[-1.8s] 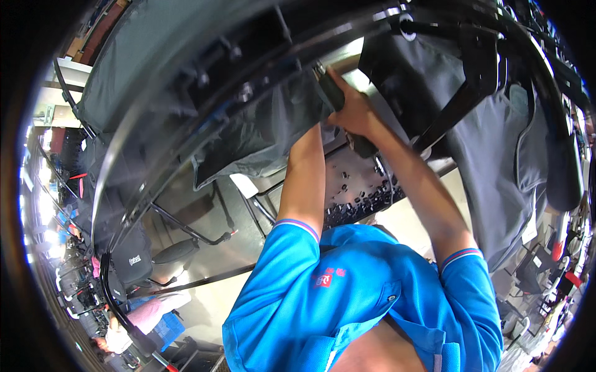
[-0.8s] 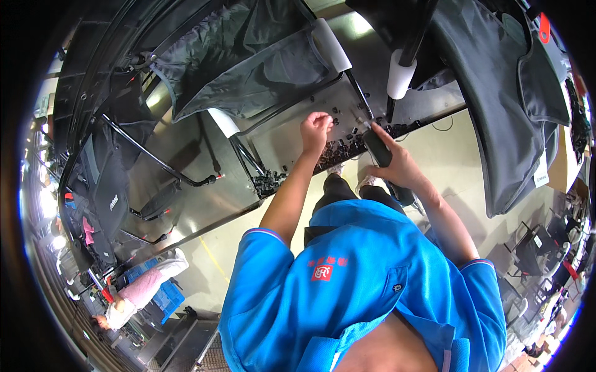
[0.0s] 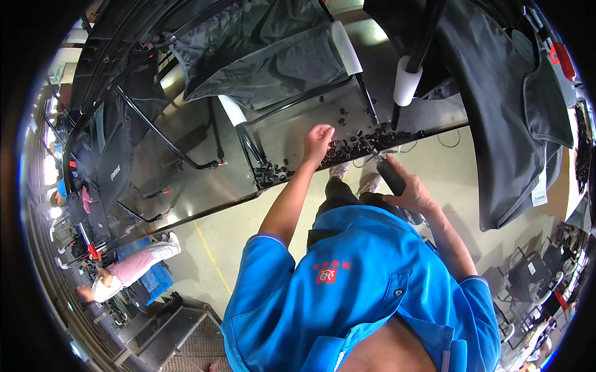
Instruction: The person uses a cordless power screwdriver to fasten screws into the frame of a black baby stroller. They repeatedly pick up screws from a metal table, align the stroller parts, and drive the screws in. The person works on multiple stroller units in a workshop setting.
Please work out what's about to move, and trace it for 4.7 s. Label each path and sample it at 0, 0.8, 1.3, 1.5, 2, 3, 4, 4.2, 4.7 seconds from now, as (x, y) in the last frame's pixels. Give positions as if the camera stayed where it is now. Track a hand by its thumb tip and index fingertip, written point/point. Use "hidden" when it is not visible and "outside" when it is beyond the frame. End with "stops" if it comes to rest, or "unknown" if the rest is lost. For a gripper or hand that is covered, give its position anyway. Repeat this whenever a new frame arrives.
dark green power screwdriver: (395, 180) (384, 164) (324, 168) (310, 172) (290, 162) (280, 152) (204, 97) (209, 94) (198, 88)
small black screw: (331, 129) (340, 103) (293, 105) (282, 101) hidden hidden hidden hidden hidden
black fabric stroller basket: (261, 58) (261, 58) (261, 58) (261, 58) (262, 45) (238, 47) (254, 35) (255, 34) (251, 37)
left hand: (333, 127)/(332, 127) (338, 105)/(336, 95) (263, 110)/(250, 90) (221, 59)/(212, 52) (197, 36)/(215, 35) (197, 43)/(187, 43) (212, 37)/(192, 37) (211, 36)/(196, 37) (208, 37)/(193, 43)
right hand: (387, 198)/(389, 155) (375, 193)/(382, 133) (312, 198)/(328, 128) (293, 197)/(318, 130) (272, 186)/(304, 121) (270, 175)/(286, 115) (191, 113)/(207, 67) (195, 109)/(212, 63) (182, 97)/(202, 58)

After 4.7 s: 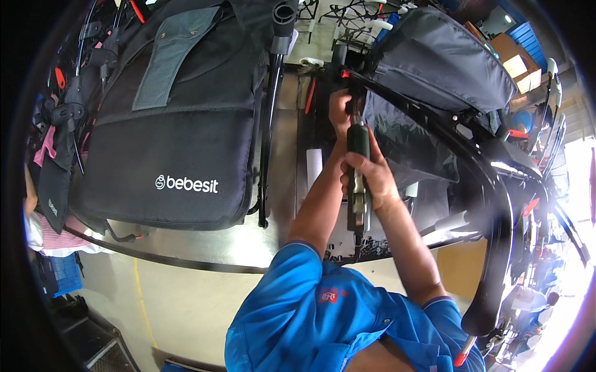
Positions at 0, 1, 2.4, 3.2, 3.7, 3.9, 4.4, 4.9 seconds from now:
dark green power screwdriver: (358, 160) (407, 274) (398, 276) (413, 284) (415, 277) (412, 271) (403, 271) (406, 266)
small black screw: hidden hidden hidden (392, 224) (392, 217) (402, 219) (397, 211) (418, 212)
black fabric stroller basket: (402, 144) (397, 157) stops
left hand: (358, 102)/(349, 96) (365, 232)/(362, 230) (380, 234)/(376, 236) (392, 226)/(389, 224) (392, 215)/(392, 214) (400, 220)/(402, 214) (395, 215)/(396, 207) (389, 195)/(390, 172)
right hand: (348, 159)/(364, 128) (400, 276)/(415, 253) (390, 288)/(402, 257) (403, 293)/(418, 266) (406, 285)/(424, 257) (401, 284)/(419, 248) (389, 287)/(410, 244) (394, 282)/(415, 236)

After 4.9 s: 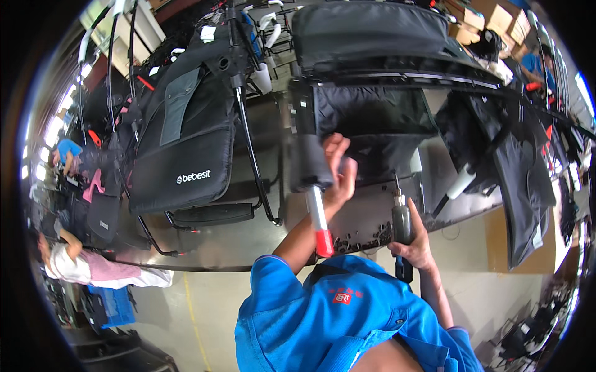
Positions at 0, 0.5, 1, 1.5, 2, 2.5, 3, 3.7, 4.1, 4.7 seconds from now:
dark green power screwdriver: (401, 231) (395, 214) (381, 207) (379, 211) (378, 209) (362, 203) (323, 154) (325, 151) (326, 144) (385, 220)
black fabric stroller basket: (372, 126) (363, 124) (368, 121) (367, 118) (364, 119) (367, 115) (375, 115) (372, 113) (374, 119) (384, 133)
left hand: (357, 163)/(351, 143) (306, 114)/(309, 111) (308, 105)/(314, 102) (325, 116)/(318, 109) (318, 110)/(311, 104) (322, 113)/(314, 106) (325, 105)/(314, 101) (325, 107)/(314, 107) (322, 110)/(312, 109) (365, 170)/(348, 155)
right hand: (388, 247)/(406, 200) (384, 225)/(402, 187) (368, 220)/(391, 179) (368, 224)/(385, 182) (368, 224)/(383, 183) (351, 217)/(360, 175) (307, 162)/(327, 130) (312, 156)/(329, 122) (309, 147)/(320, 126) (377, 237)/(392, 197)

